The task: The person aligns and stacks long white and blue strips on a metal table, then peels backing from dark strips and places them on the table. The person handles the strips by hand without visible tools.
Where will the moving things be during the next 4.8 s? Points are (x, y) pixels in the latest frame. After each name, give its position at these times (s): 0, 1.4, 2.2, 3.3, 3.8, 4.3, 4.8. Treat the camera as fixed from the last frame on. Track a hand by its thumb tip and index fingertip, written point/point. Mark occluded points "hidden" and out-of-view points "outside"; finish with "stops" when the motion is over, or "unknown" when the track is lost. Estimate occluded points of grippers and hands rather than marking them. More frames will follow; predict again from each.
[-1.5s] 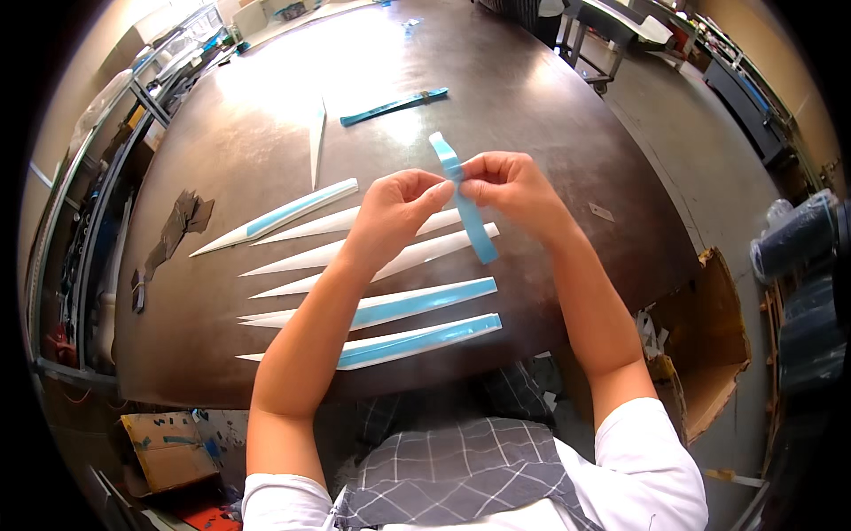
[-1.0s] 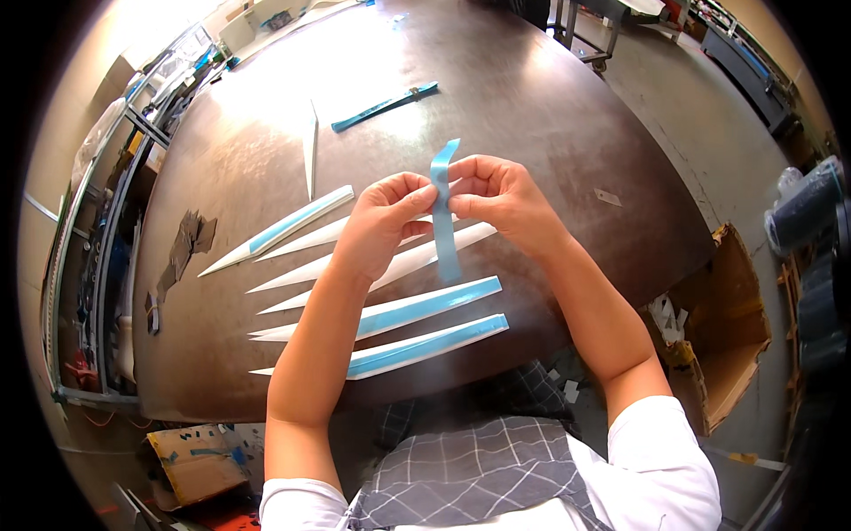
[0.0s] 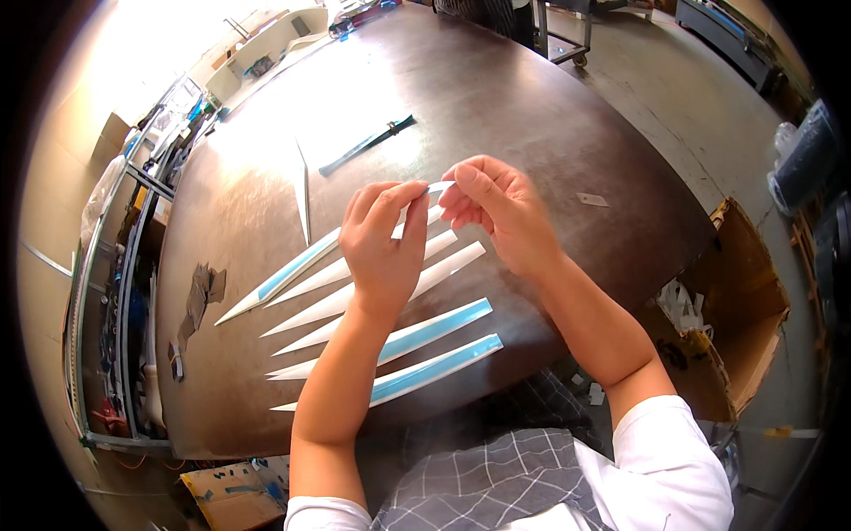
light blue film strip: (435, 189) (429, 218) (244, 359) (412, 294) (418, 288) stops
light blue film strip: (435, 189) (439, 229) (541, 196) stops
left hand: (423, 196)/(420, 188) (385, 181)/(402, 177) (215, 329)/(222, 313) (450, 265)/(441, 276) (459, 256)/(455, 270) stops
right hand: (464, 164)/(442, 182) (450, 196)/(443, 197) (506, 187)/(513, 189) (482, 227)/(500, 240) (493, 233)/(506, 235) (495, 237)/(505, 237) (503, 250)/(489, 250)

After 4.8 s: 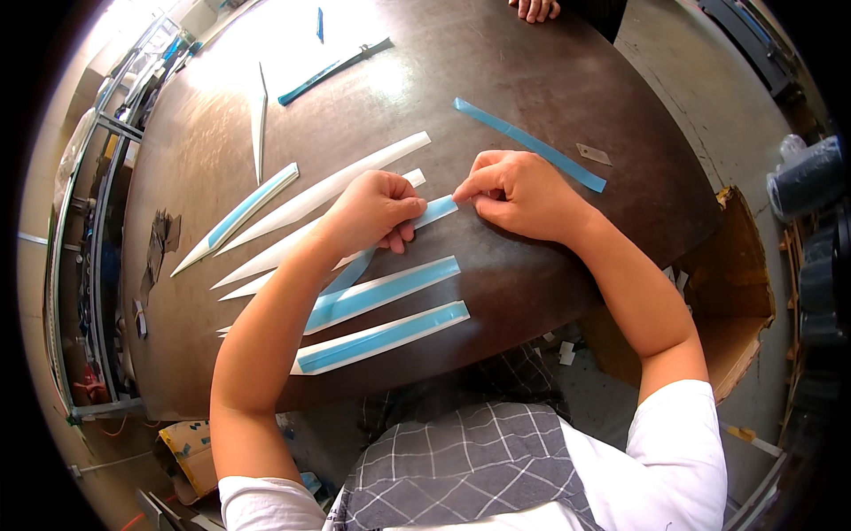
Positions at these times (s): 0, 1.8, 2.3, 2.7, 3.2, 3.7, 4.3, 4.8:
left hand: (424, 203)/(417, 219) (426, 203)/(417, 220) (426, 203)/(416, 221) (341, 241)/(329, 258) (315, 259)/(309, 274) (317, 260)/(311, 275) (300, 269)/(282, 271) (373, 295)/(358, 249)
right hand: (479, 198)/(462, 197) (482, 199)/(457, 199) (479, 200)/(457, 201) (479, 199)/(457, 202) (487, 196)/(461, 200) (487, 195)/(461, 198) (486, 194)/(462, 198) (433, 240)/(406, 206)

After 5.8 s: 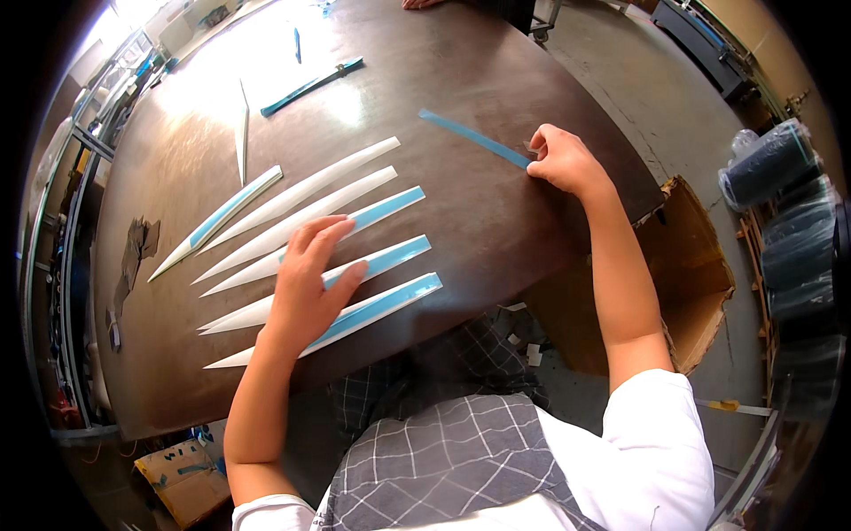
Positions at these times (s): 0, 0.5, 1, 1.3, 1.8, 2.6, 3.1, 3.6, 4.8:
light blue film strip: (485, 141) (447, 183) (365, 227) (310, 236) (327, 213) (333, 214) (333, 214) (331, 215) (333, 204)
left hand: (359, 268)/(353, 225) (430, 206)/(453, 206) (347, 190)/(364, 177) (326, 193)/(335, 194) (375, 177)/(367, 189) (371, 173)/(369, 184) (371, 174)/(367, 186) (372, 174)/(367, 187) (280, 232)/(273, 251)
right hand: (534, 168)/(536, 150) (465, 211)/(469, 218) (401, 319)/(407, 314) (413, 290)/(428, 285) (423, 145)/(433, 153) (423, 155)/(427, 157) (416, 172)/(401, 168) (416, 176)/(397, 175) (421, 171)/(403, 173)

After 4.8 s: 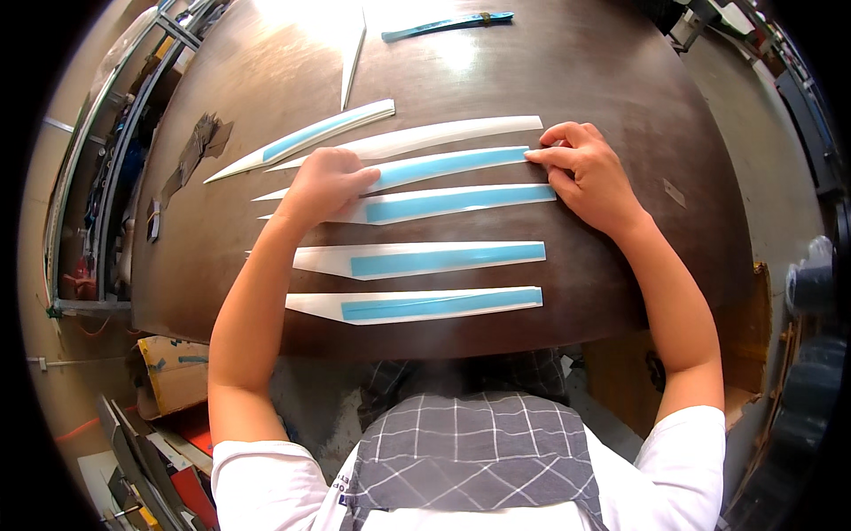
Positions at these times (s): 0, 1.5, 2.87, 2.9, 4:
light blue film strip: (459, 200) (459, 200) (449, 200) (449, 202) (437, 164)
tapered white strip: (406, 206) (406, 206) (393, 211) (393, 213) (382, 173)
left hand: (374, 173)/(359, 191) (424, 202)/(416, 171) (347, 218)/(354, 195) (347, 219)/(354, 197) (336, 178)/(342, 161)
right hand: (554, 165)/(533, 159) (442, 211)/(441, 162) (554, 201)/(548, 183) (554, 200)/(549, 183) (537, 159)/(531, 147)

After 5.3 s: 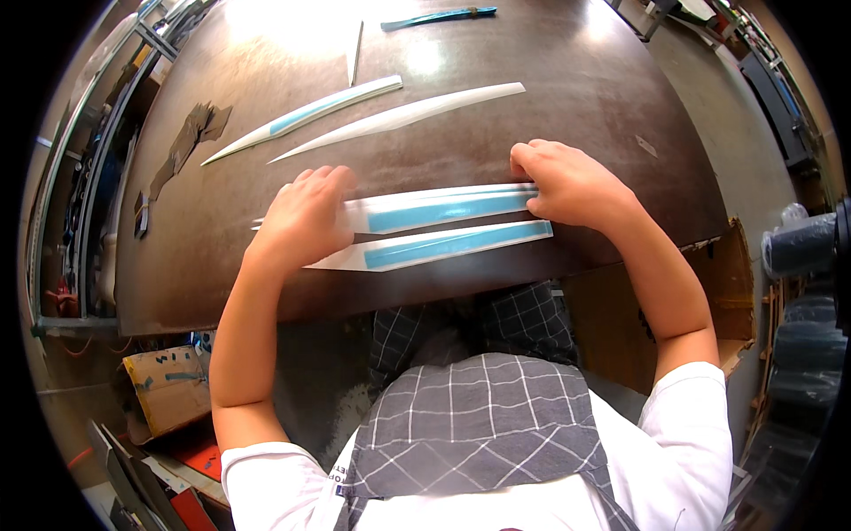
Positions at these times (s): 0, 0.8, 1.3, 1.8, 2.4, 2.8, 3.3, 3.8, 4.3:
light blue film strip: (448, 208) (445, 209) (458, 248) (454, 252) (486, 245) stops
tapered white strip: (403, 212) (399, 213) (409, 253) (407, 256) (422, 258) stops
tapered white strip: (403, 200) (399, 209) (410, 246) hidden hidden hidden hidden hidden hidden
tapered white strip with blue film: (403, 222) (399, 216) (410, 254) hidden hidden hidden hidden hidden hidden
banded bundle of blue strips: (439, 16) (439, 16) (439, 16) (439, 16) (439, 16) (458, 30) outside (583, 39) (600, 39)
left hand: (336, 224)/(344, 192) (330, 226)/(337, 212) (343, 269)/(351, 250) (342, 258)/(356, 220) (454, 36)/(439, 15) (481, 35)/(470, 28) outside (550, 5)/(564, 20) (572, 13)/(573, 25)
right hand: (540, 199)/(531, 178) (541, 205)/(529, 195) (544, 236)/(537, 222) (530, 233)/(521, 213) (510, 122)/(511, 115) (513, 124)/(514, 119) (580, 80)/(578, 83) (582, 69)/(583, 73) (563, 76)/(565, 73)

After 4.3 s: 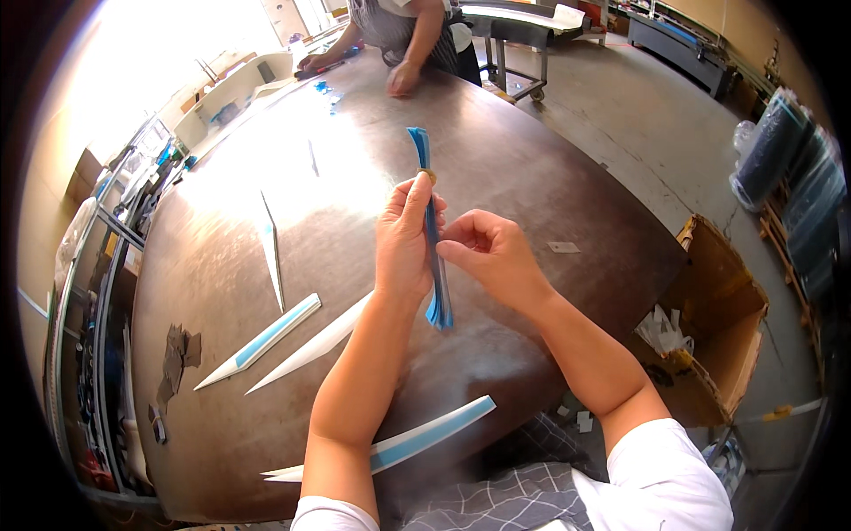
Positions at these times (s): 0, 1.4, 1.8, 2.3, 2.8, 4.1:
light blue film strip: hidden (451, 249) (455, 256) (461, 221) (481, 209) hidden
left hand: (418, 176)/(429, 182) (420, 182)/(439, 189) (429, 183)/(443, 193) (423, 185)/(439, 192) (422, 188)/(451, 187) (445, 190)/(469, 196)
right hand: (440, 247)/(443, 239) (449, 240)/(448, 242) (452, 250)/(452, 243) (470, 225)/(474, 222) (488, 204)/(488, 203) (500, 207)/(500, 189)

